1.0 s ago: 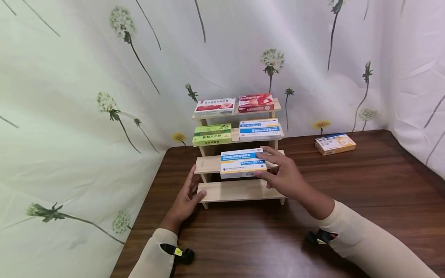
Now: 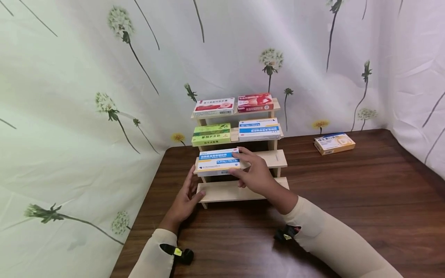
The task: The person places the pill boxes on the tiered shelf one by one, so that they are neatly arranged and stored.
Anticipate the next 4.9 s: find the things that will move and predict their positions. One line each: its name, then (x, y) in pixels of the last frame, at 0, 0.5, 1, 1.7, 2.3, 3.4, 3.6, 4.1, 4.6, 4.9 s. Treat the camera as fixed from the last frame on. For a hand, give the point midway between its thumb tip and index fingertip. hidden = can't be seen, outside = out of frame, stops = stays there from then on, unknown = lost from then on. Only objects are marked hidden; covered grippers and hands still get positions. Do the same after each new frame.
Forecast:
right hand: (221, 161) (215, 160) (214, 159) (216, 160) (220, 164) (243, 177) (247, 180) (269, 171) (291, 156) (299, 152)

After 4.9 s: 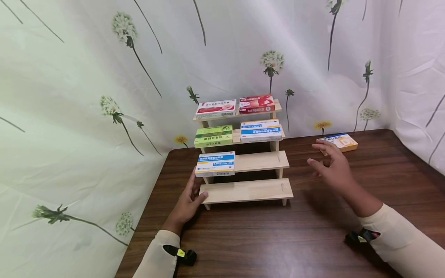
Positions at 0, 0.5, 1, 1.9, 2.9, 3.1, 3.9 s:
right hand: (300, 153) (313, 150) (330, 145) (337, 144) (342, 147) (341, 143) (338, 143)

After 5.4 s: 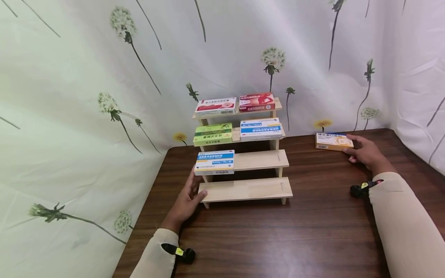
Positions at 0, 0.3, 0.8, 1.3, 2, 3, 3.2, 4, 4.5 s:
orange and white vitamin D box: (334, 141) (333, 143) (333, 142) (330, 139) (321, 133) (303, 138) (301, 138) (282, 150) (268, 157)
right hand: (337, 142) (336, 143) (336, 141) (333, 138) (325, 134) (307, 139) (305, 141) (287, 151) (273, 157)

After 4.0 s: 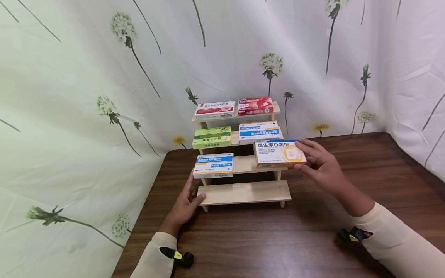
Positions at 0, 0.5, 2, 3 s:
orange and white vitamin D box: (280, 153) (267, 160) stops
right hand: (286, 153) (272, 160) stops

